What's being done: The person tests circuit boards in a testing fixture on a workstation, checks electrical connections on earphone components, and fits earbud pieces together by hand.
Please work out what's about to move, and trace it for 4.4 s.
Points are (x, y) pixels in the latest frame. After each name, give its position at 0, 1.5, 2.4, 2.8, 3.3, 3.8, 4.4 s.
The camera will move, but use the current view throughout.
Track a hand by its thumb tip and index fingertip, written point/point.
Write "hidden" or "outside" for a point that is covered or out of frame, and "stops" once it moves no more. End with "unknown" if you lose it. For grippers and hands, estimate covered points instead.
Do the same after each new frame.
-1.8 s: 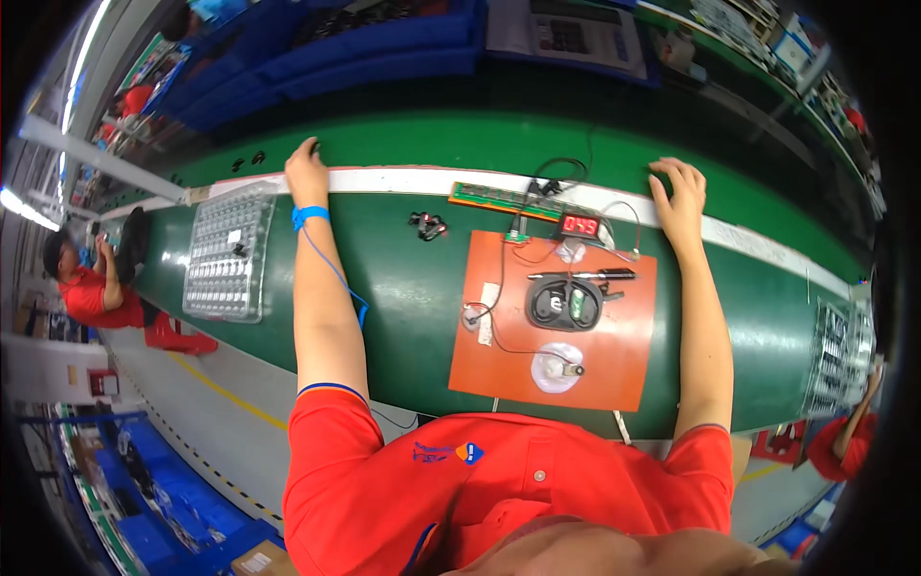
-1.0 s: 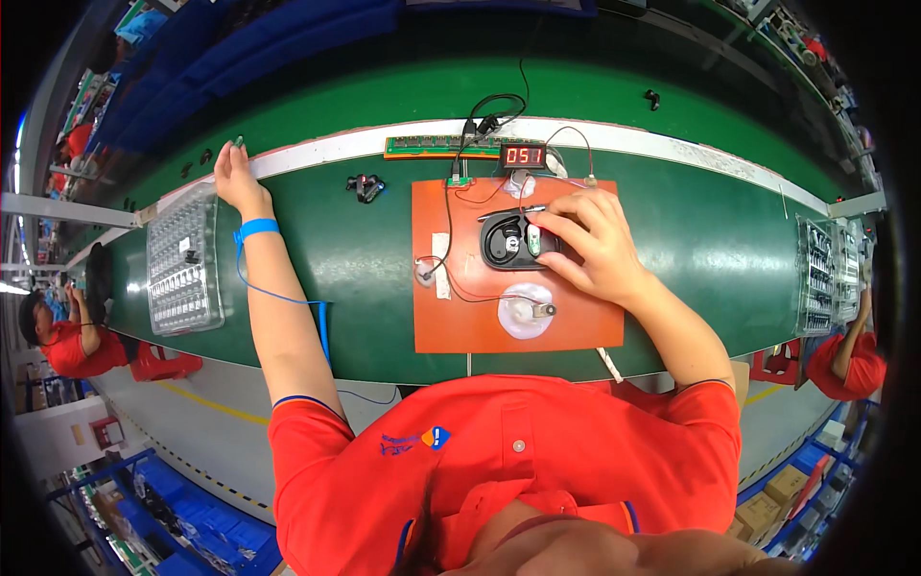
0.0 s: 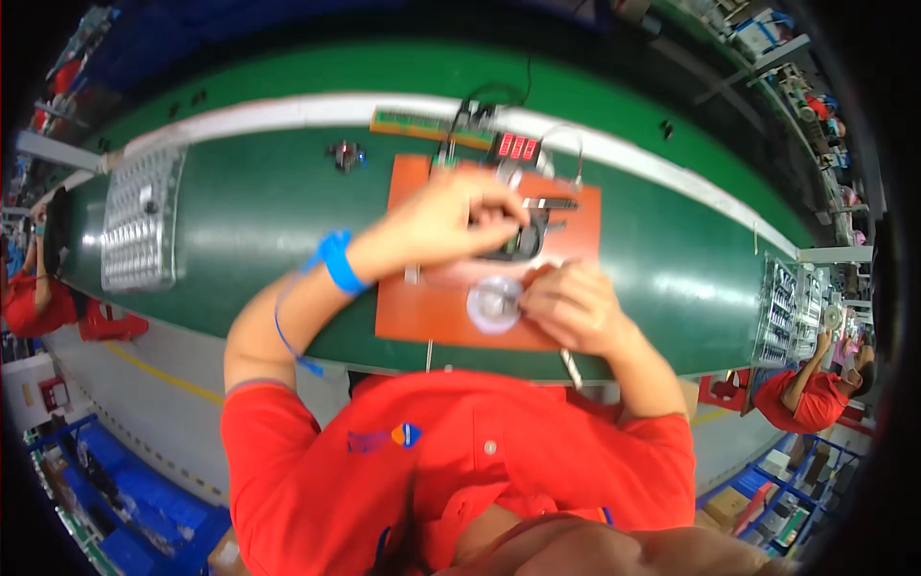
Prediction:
black ear-hook earbud: (524, 233) (554, 231) (523, 308) (598, 180) (680, 143) stops
black ear-hook earbud: (199, 98) (249, 99) (514, 234) stops
black ear-hook earbud: (174, 109) (174, 109) (174, 109) (174, 109) (235, 85) (496, 156) (468, 136)
left hand: (508, 230)/(521, 221) (257, 102)/(257, 88) (455, 125)/(451, 112) (213, 99)/(197, 93) (238, 93)/(239, 79) (478, 166)/(487, 136) (465, 157)/(472, 125)
right hand: (535, 311)/(529, 303) (518, 244)/(523, 220) (533, 308)/(532, 304) (592, 188)/(597, 178) (536, 231)/(533, 195) (510, 264)/(514, 214) (505, 254)/(521, 222)

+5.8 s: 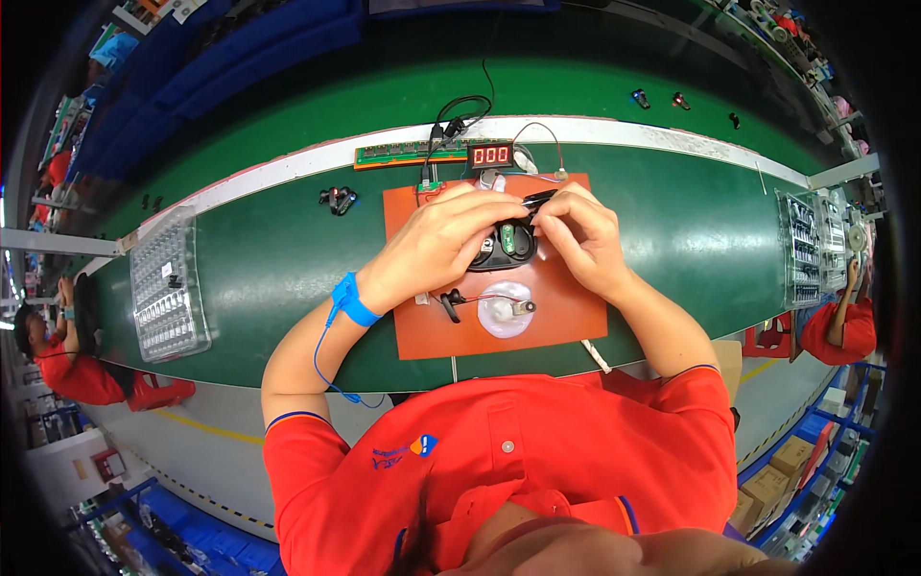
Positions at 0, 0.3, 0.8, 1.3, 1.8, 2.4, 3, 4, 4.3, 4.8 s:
black ear-hook earbud: (509, 239) (511, 240) (505, 237) (517, 242) (525, 308) (616, 111) (623, 132) stops
black ear-hook earbud: (330, 199) (332, 196) (336, 191) (322, 189) (501, 229) (516, 234) (514, 238) (538, 286) (535, 305) (537, 314)
black ear-hook earbud: (344, 202) (344, 202) (344, 202) (344, 202) (344, 202) (344, 202) (350, 196) (447, 201) (476, 217) (484, 212)
left hand: (491, 227)/(521, 212) (367, 195)/(377, 159) (338, 199)/(339, 178) (324, 192)/(328, 174) (491, 220)/(505, 209) (373, 174)/(387, 145) (356, 206)/(355, 188) (450, 209)/(457, 184) (477, 225)/(483, 202) (489, 220)/(493, 196)
right hand: (546, 225)/(545, 218) (528, 246)/(517, 221) (513, 260)/(519, 221) (530, 256)/(538, 237) (549, 307)/(543, 297) (604, 109)/(609, 95) (524, 263)/(515, 220) (546, 290)/(544, 275) (549, 308)/(544, 296) (547, 322)/(541, 307)

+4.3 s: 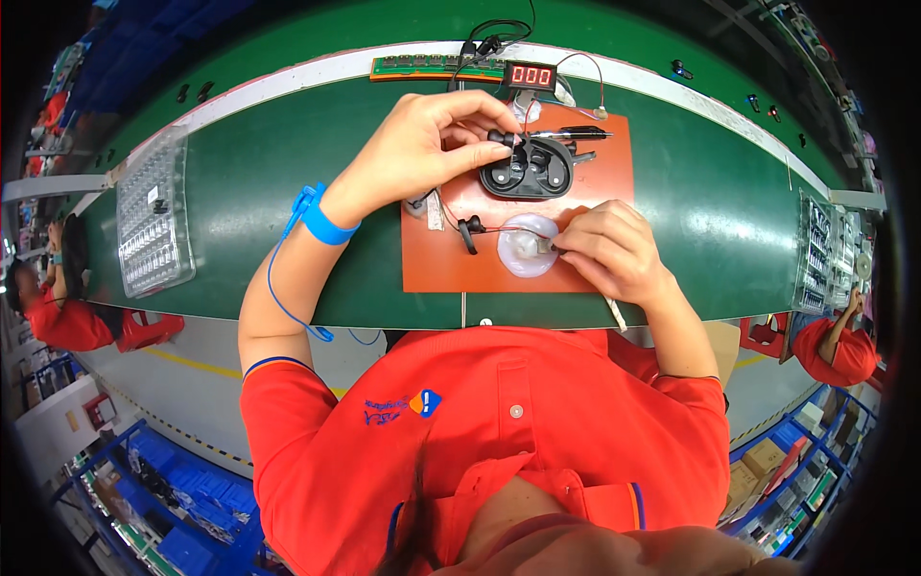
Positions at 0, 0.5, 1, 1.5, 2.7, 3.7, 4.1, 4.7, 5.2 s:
black ear-hook earbud: (557, 248) (558, 258) (575, 227) (548, 166) (545, 168) (543, 167) (558, 177) (561, 247) hidden
black ear-hook earbud: (504, 140) (514, 135) (496, 107) (441, 131) (374, 140) stops
black ear-hook earbud: (204, 91) (204, 91) (204, 91) (204, 91) (266, 59) (491, 101) (513, 130) (543, 172) (540, 170)
left hand: (503, 150)/(511, 126) (517, 146)/(524, 121) (499, 117)/(506, 91) (450, 145)/(450, 127) (272, 62)/(262, 48) (473, 113)/(497, 85) (494, 134)/(521, 112) (521, 159)/(555, 144) (285, 42)/(279, 27)
right hand: (571, 253)/(568, 239) (567, 268)/(564, 250) (582, 231)/(586, 223) (548, 160)/(552, 140) (542, 195)/(545, 147) (547, 196)/(543, 150) (549, 190)/(554, 158) (571, 251)/(571, 238) (593, 200)/(594, 188)

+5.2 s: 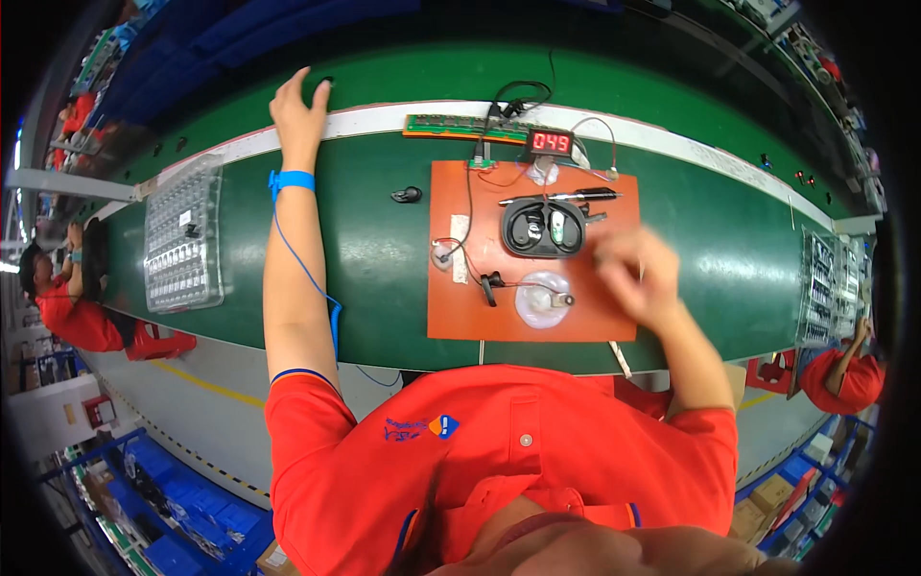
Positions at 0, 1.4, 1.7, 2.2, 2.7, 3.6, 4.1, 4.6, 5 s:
black ear-hook earbud: (491, 287) (491, 287) (491, 287) (500, 291) (495, 276) (451, 217) (483, 277) (496, 295) (489, 284)
black ear-hook earbud: (557, 228) (571, 300) (570, 301) (641, 87) (741, 138) stops
black ear-hook earbud: (325, 82) (559, 231) (557, 232) (557, 232) (554, 229) (554, 229) (556, 233) (560, 224) (568, 299)
left hand: (323, 83)/(318, 68) (552, 219)/(580, 217) (530, 226)/(557, 222) (487, 296)/(506, 279) (477, 281)/(495, 264) (446, 226)/(457, 198) (474, 277)/(490, 260) (487, 298)/(508, 289) (474, 276)/(493, 261)
right hand: (604, 256)/(605, 245) (586, 301)/(583, 288) (582, 302)/(579, 290) (647, 96)/(653, 79) (566, 242)/(566, 200) (556, 256)/(562, 203) (552, 250)/(563, 210) (563, 238)/(574, 213) (592, 299)/(592, 290)

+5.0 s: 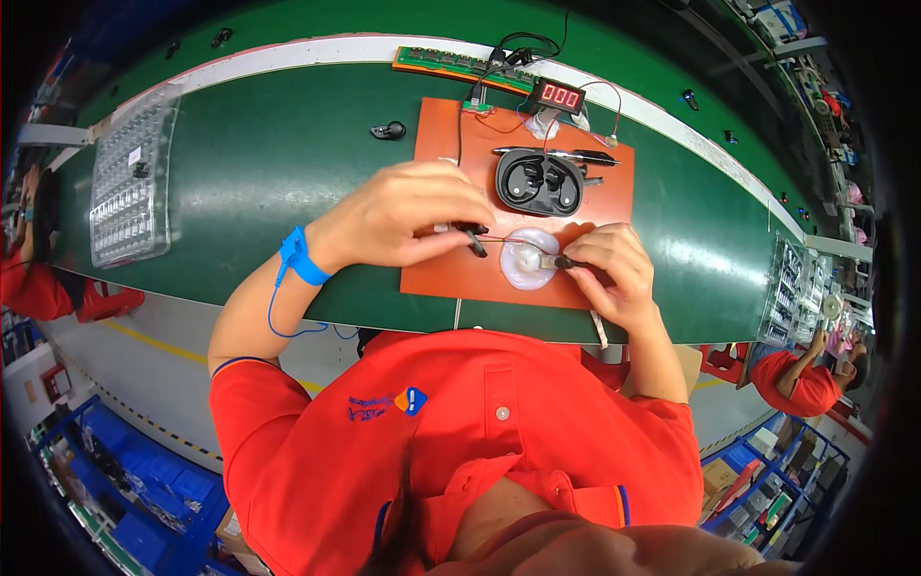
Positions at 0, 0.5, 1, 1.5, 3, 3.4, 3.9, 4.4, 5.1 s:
black ear-hook earbud: (389, 131) (407, 133) (426, 135) (548, 181) (582, 202) (574, 262) (635, 172) (683, 84) (683, 84)
black ear-hook earbud: (564, 262) (568, 263) (663, 87) (674, 93) (757, 148) stops
black ear-hook earbud: (222, 36) (222, 36) (222, 36) (222, 36) (549, 106) (555, 145) (558, 185) (558, 185) (581, 220)
black ear-hook earbud: (171, 49) (171, 49) (171, 49) (171, 49) (171, 49) (171, 49) (171, 49) (309, 45) (566, 130)
left hand: (457, 227)/(482, 212) (387, 136)/(404, 116) (419, 137)/(440, 116) (509, 138)/(548, 133) (518, 91)/(507, 74) (576, 172)/(559, 155) (564, 121)/(551, 106) (272, 20)/outside (557, 139)/(551, 114)
right hand: (577, 264)/(581, 255) (574, 255)/(580, 248) (644, 79)/(656, 71) (649, 84)/(656, 72) (561, 222)/(573, 198) (568, 263)/(571, 252) (592, 236)/(598, 223) (644, 101)/(653, 88) (569, 233)/(581, 212)

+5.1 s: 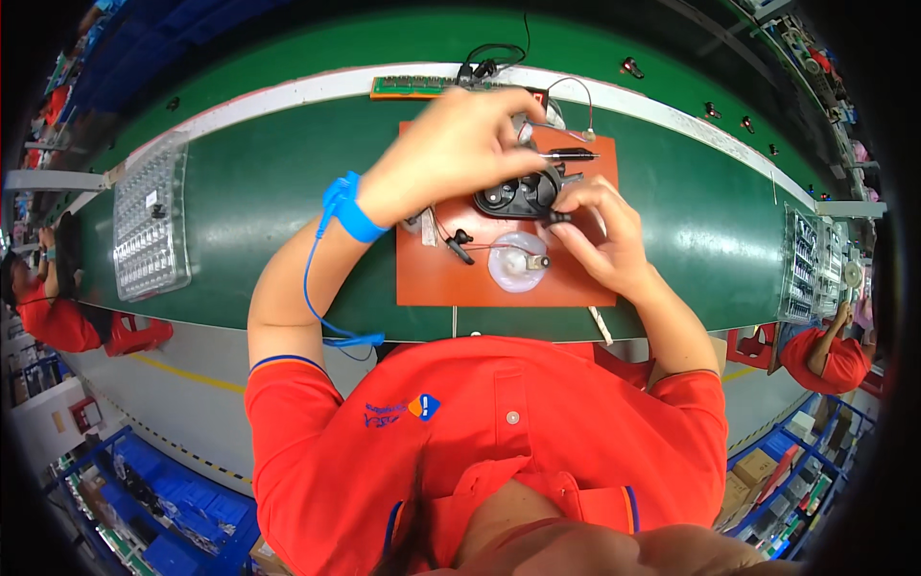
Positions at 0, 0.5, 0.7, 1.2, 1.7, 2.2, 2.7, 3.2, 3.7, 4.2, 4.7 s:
black ear-hook earbud: (557, 217) (544, 263) (544, 260) (645, 84) (636, 75) (642, 71) stops
black ear-hook earbud: (524, 132) (542, 188) (542, 188) (542, 188) (542, 188) (534, 187) (557, 238) (543, 259) (628, 71) (606, 47) (606, 47)
black ear-hook earbud: (173, 104) (173, 104) (173, 104) (262, 71) (345, 56) (506, 133) (544, 192) (540, 189) (540, 189) (540, 190) (553, 193)
left hand: (526, 142)/(518, 119) (530, 140)/(516, 123) (321, 22)/(314, 13) (203, 93)/(203, 91) (366, 61)/(372, 41) (488, 134)/(510, 111) (522, 186)/(547, 175) (462, 114)/(488, 105) (310, 53)/(319, 44) (326, 56)/(337, 50) (335, 59)/(346, 53)
right hand: (555, 233)/(562, 210) (562, 267)/(562, 258) (561, 263)/(561, 253) (644, 95)/(648, 86) (635, 85)/(639, 70) (536, 204)/(538, 172) (563, 247)/(570, 225) (555, 270)/(555, 259) (622, 84)/(632, 73) (525, 216)/(538, 174) (533, 206)/(547, 179)

